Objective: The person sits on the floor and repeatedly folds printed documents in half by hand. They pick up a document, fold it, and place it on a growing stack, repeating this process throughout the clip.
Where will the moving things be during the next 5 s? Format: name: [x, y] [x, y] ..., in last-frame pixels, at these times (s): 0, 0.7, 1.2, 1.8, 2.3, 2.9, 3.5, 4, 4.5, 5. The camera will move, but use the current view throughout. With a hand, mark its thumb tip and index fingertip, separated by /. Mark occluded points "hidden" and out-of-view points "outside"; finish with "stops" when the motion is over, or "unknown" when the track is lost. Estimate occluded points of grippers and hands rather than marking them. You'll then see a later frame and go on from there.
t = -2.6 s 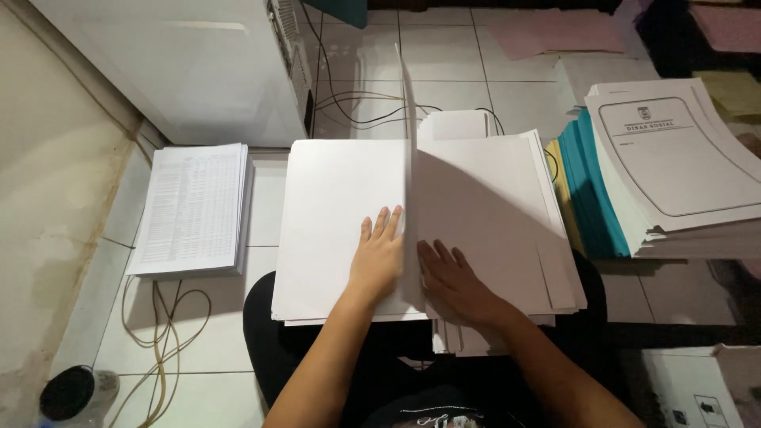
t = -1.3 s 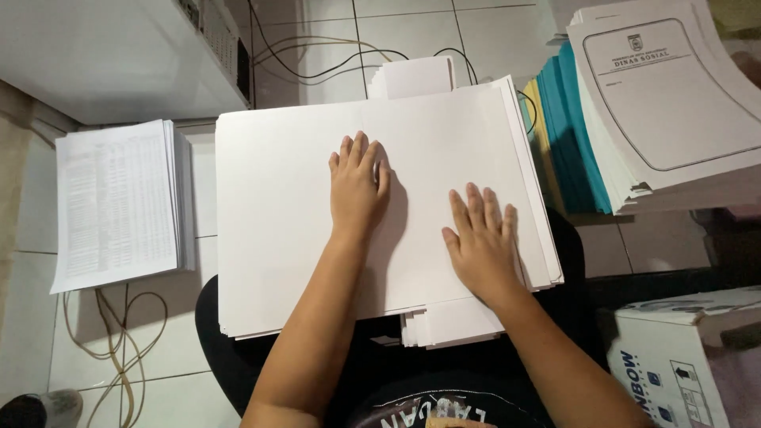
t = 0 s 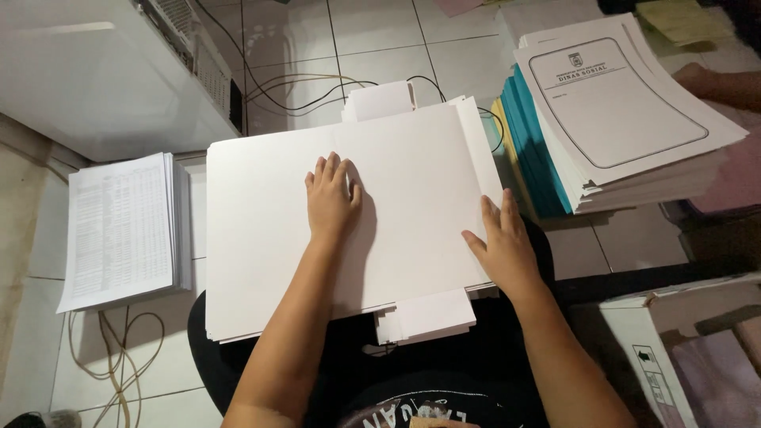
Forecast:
white paper folder: [351, 216] [357, 218] [360, 222] [347, 215] [352, 226] [363, 216] [368, 213] [367, 214] [396, 208] [372, 210]
left hand: [353, 186]/[349, 163] [369, 191]/[354, 160] [370, 187]/[349, 157] [370, 185]/[348, 155] [374, 186]/[353, 157] [322, 182]/[299, 151] [330, 174]/[308, 151] [350, 185]/[342, 157] [391, 276]/[374, 244] [372, 143]/[351, 124]
right hand: [466, 235]/[484, 200] [444, 204]/[462, 170] [424, 147]/[441, 116] [445, 223]/[463, 188] [409, 138]/[431, 110] [368, 219]/[364, 178] [334, 171]/[329, 134] [432, 187]/[457, 154] [454, 188]/[480, 155] [441, 185]/[465, 152]

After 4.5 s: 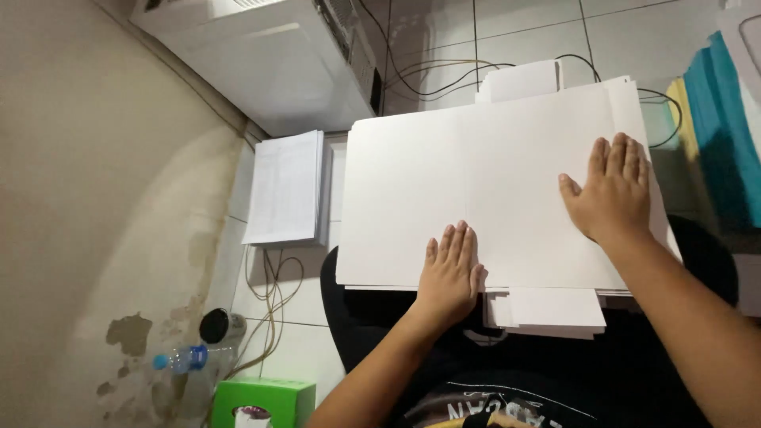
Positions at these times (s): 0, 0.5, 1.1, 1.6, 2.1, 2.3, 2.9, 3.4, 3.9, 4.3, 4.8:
white paper folder: [493, 193] [467, 193] [468, 193] [470, 190] [460, 199] stops
Dinas Sosial printed folder: [749, 42] [749, 42] [749, 42] [749, 42] [749, 42] [749, 42] outside [663, 110] [513, 180] [514, 188] [509, 192]
left hand: [479, 261]/[465, 226] [476, 121]/[456, 101] [480, 186]/[465, 160] [473, 210]/[457, 183] [473, 194]/[446, 170] [475, 175]/[445, 154] [477, 172]/[452, 148] [454, 188]/[454, 160] [460, 204]/[463, 174] [463, 211]/[463, 175] [463, 214]/[461, 174]
right hand: [565, 175]/[605, 139] [549, 170]/[585, 135] [546, 171]/[584, 137] [476, 190]/[487, 155] [536, 149]/[572, 122] [549, 190]/[584, 159] outside [585, 190]/[571, 166] [519, 251]/[535, 225] [604, 240]/[649, 216] [593, 233]/[638, 204]

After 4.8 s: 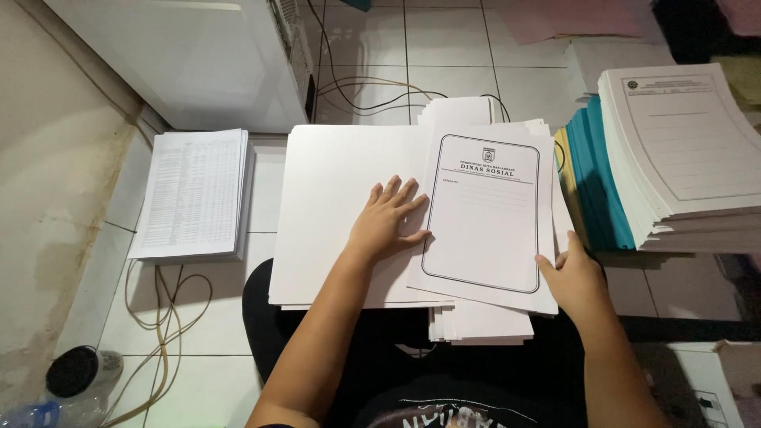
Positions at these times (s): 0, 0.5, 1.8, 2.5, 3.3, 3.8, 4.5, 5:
Dinas Sosial printed folder: [485, 214] [487, 205] [479, 211] [435, 211] [428, 218] [425, 212] [411, 209] [415, 207]
left hand: [428, 234]/[427, 197] [429, 235]/[422, 194] [432, 246]/[420, 194] [407, 209]/[416, 190] [416, 184]/[419, 158] [425, 189]/[423, 162] [436, 194]/[432, 166] [434, 191]/[433, 167]
right hand: [540, 257]/[571, 235] [551, 241]/[558, 207] [534, 232]/[553, 214] [409, 246]/[415, 215] [406, 253]/[414, 222] [472, 228]/[485, 198] [503, 179]/[514, 153] [507, 199]/[510, 172]

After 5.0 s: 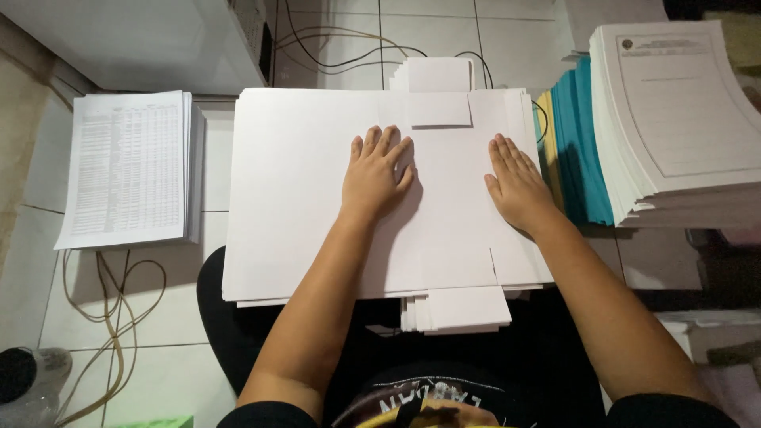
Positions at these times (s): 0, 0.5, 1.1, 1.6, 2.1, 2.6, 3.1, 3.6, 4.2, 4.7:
Dinas Sosial printed folder: [386, 193] [389, 179] [390, 178] [399, 182] [407, 184] [413, 191] [402, 190] [385, 190] [394, 202] [387, 188]
left hand: [409, 171]/[408, 142] [402, 168]/[407, 139] [403, 165]/[405, 136] [406, 166]/[407, 138] [403, 164]/[404, 137] [398, 157]/[394, 130] [397, 152]/[390, 123] [403, 159]/[392, 126] [399, 157]/[387, 127] [417, 239]/[404, 200]
right hand: [488, 178]/[492, 146] [510, 249]/[492, 281] [444, 244]/[461, 233] [420, 174]/[457, 149] [423, 128]/[454, 95] [417, 115]/[429, 83] [468, 125]/[490, 97] [505, 204]/[516, 170] [490, 153]/[501, 119] [493, 194]/[509, 160]

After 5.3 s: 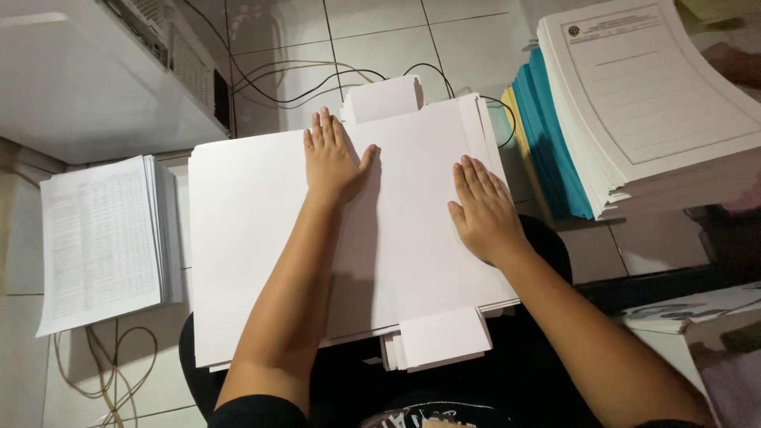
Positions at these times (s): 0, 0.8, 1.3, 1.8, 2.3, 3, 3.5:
Dinas Sosial printed folder: [347, 232] [350, 215] stops
white folder with round emblem: [642, 86] [662, 82] [663, 87] [662, 85] [672, 77] [420, 188] [419, 193]
left hand: [377, 147]/[335, 121] [381, 194]/[355, 162] [378, 195]/[352, 163] [377, 195]/[353, 163] [376, 196]/[353, 163] [351, 184]/[326, 151] [370, 195]/[359, 166]
right hand: [451, 204]/[457, 168] [626, 171]/[644, 146] [640, 176]/[645, 142] [628, 188]/[643, 163] [655, 172]/[651, 157] [372, 318]/[379, 303] [479, 244]/[509, 221]

